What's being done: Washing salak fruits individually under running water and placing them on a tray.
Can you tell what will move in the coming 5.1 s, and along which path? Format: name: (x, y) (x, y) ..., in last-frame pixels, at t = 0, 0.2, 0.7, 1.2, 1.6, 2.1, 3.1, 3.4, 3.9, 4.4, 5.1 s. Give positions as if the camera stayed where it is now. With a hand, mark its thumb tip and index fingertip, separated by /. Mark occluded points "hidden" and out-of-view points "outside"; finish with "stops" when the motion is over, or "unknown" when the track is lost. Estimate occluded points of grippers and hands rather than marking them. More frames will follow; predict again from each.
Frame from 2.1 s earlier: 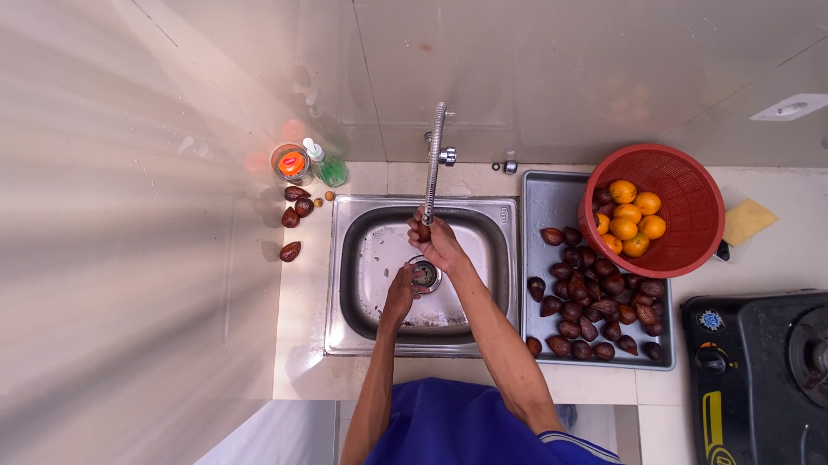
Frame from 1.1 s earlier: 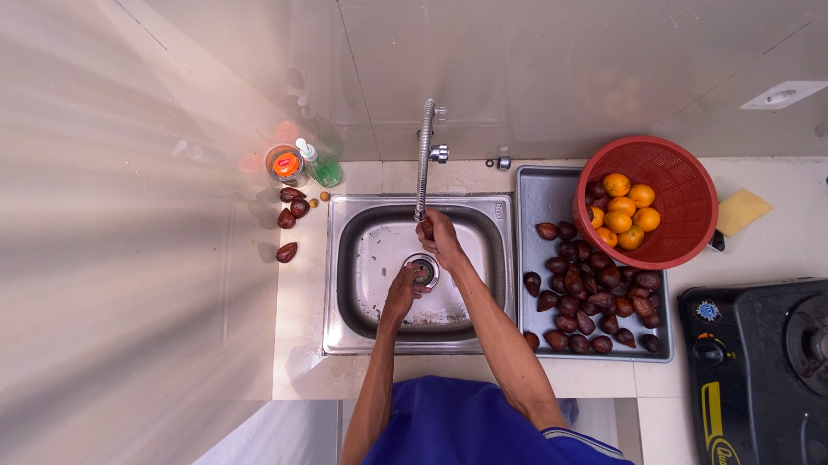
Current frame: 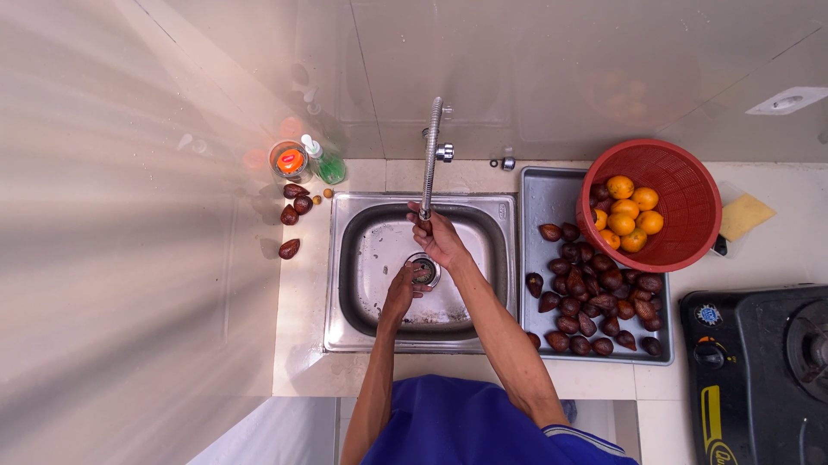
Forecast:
right hand: (424, 204)/(410, 206) (430, 202)/(415, 209) (426, 208)/(419, 212) (428, 206)/(425, 215) (427, 212)/(415, 210) (419, 212)/(417, 217) (413, 208)/(410, 217) (417, 216)/(414, 212) (418, 208)/(415, 213) (425, 208)/(414, 215) (411, 217)/(416, 213)

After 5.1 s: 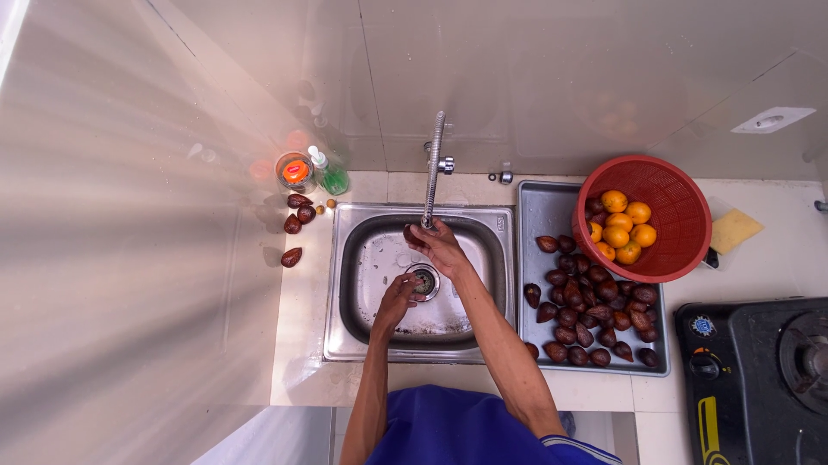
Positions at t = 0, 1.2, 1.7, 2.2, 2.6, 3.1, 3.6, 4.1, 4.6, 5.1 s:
reddish-brown salak fruit: (414, 235) (427, 235) (427, 234) (425, 235) (423, 237) (431, 236) (425, 234) (432, 231) (420, 235) (422, 228)
right hand: (413, 225)/(418, 221) (421, 219)/(416, 224) (427, 215)/(418, 223) (424, 217)/(414, 220) (417, 222)/(415, 225) (427, 216)/(419, 233) (423, 219)/(410, 214) (430, 214)/(418, 220) (421, 222)/(415, 212) (427, 218)/(419, 215)

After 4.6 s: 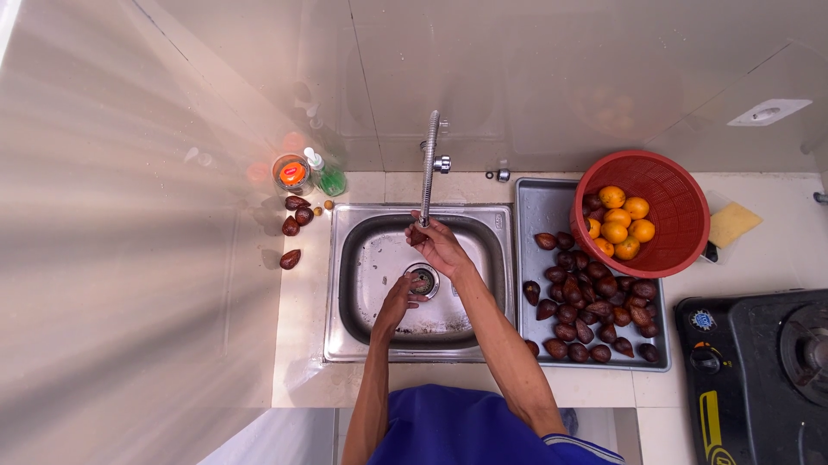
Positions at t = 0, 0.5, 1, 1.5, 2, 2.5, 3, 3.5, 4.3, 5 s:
reddish-brown salak fruit: (417, 235) (419, 228) (421, 227) (424, 232) (427, 235) (420, 234) (424, 232) (420, 231) (429, 224) (424, 229)
left hand: (406, 273)/(416, 274) (403, 272)/(415, 274) (404, 270)/(417, 272) (405, 270)/(418, 273) (408, 271)/(420, 274) (406, 240)/(404, 225) (418, 223)/(415, 213) (418, 216)/(430, 213) (424, 210)/(437, 208) (421, 215)/(431, 220)
right hand: (418, 222)/(411, 213) (424, 218)/(415, 216) (428, 214)/(418, 210) (421, 219)/(412, 213) (428, 216)/(410, 218) (423, 217)/(415, 217) (446, 213)/(432, 205) (453, 223)/(442, 218) (452, 228)/(447, 221) (437, 225)/(429, 218)

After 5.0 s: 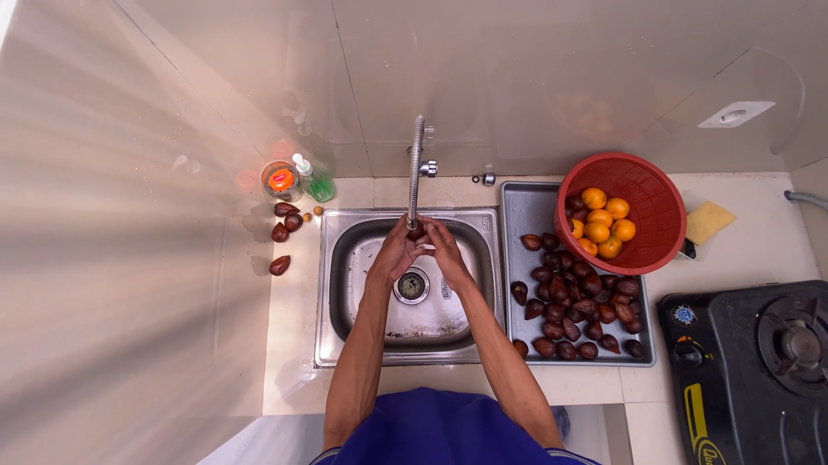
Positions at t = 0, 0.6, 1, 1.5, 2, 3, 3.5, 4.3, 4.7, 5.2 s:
left hand: (413, 215)/(423, 220) (394, 217)/(403, 231) (388, 238)/(394, 235) (392, 238)/(395, 233) (384, 237)/(387, 233) (398, 240)/(406, 237) (414, 242)/(401, 230) (413, 244)/(401, 230) (361, 235)/(323, 222) (393, 234)/(393, 235)
right hand: (429, 226)/(421, 219) (413, 221)/(405, 217) (407, 216)/(396, 224) (409, 217)/(402, 225) (411, 217)/(400, 219) (406, 224)/(401, 219) (411, 220)/(403, 221) (416, 216)/(411, 223) (420, 218)/(409, 218) (411, 217)/(398, 213)

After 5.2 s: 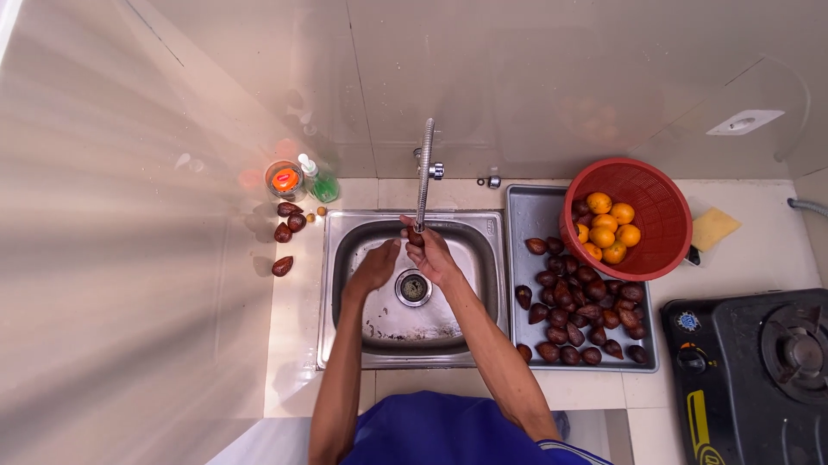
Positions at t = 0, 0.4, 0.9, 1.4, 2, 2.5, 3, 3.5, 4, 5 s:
reddish-brown salak fruit: (415, 236) (418, 237) (416, 238) (413, 239) (416, 239) (474, 255) (593, 231) (587, 218) stops
dark brown salak fruit: (523, 296) (523, 296) (523, 296) (523, 296) (523, 296) (523, 296) (523, 296) (523, 296) (529, 299) (455, 297)
left hand: (398, 239)/(398, 239) (411, 233)/(406, 220) (408, 240)/(411, 240) (407, 238)/(414, 245) (408, 237)/(419, 255) (412, 290)/(423, 302) (426, 334)/(426, 337) (424, 339)/(425, 340) (421, 340)/(423, 337) (445, 293)/(457, 276)
right hand: (416, 222)/(402, 217) (422, 214)/(407, 224) (416, 212)/(402, 220) (410, 217)/(400, 224) (413, 225)/(407, 235) (477, 247)/(475, 241) (585, 225)/(600, 225) (563, 271)/(557, 269) (526, 299)/(538, 284) (445, 304)/(458, 301)

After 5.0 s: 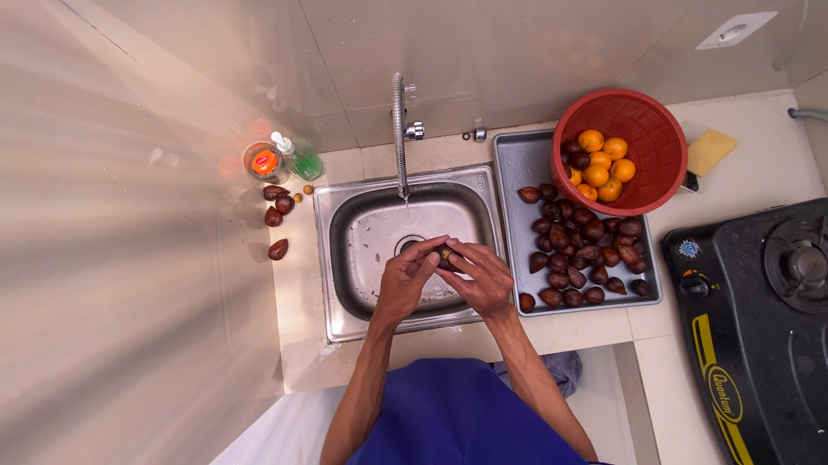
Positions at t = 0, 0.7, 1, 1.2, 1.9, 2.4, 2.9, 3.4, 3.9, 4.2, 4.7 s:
dark brown salak fruit: (446, 257) (437, 246) (418, 225) (411, 209) (416, 196) (419, 199) (418, 200) (417, 200) (403, 203) (409, 201) (410, 203)
left hand: (435, 255)/(444, 235) (427, 245)/(428, 230) (413, 229)/(414, 214) (410, 210)/(407, 197) (411, 190)/(415, 178) (414, 196)/(418, 183) (419, 205)/(419, 189) (408, 194)/(417, 183) (391, 176)/(411, 189) (407, 185)/(418, 186) (411, 187)/(418, 186)
right hand: (435, 266)/(447, 260) (429, 257)/(447, 243) (436, 245)/(451, 227) (435, 242)/(442, 228) (436, 234)/(433, 226) (439, 235)/(435, 231) (439, 237)/(434, 235) (438, 236)/(432, 234) (437, 240)/(431, 239) stops

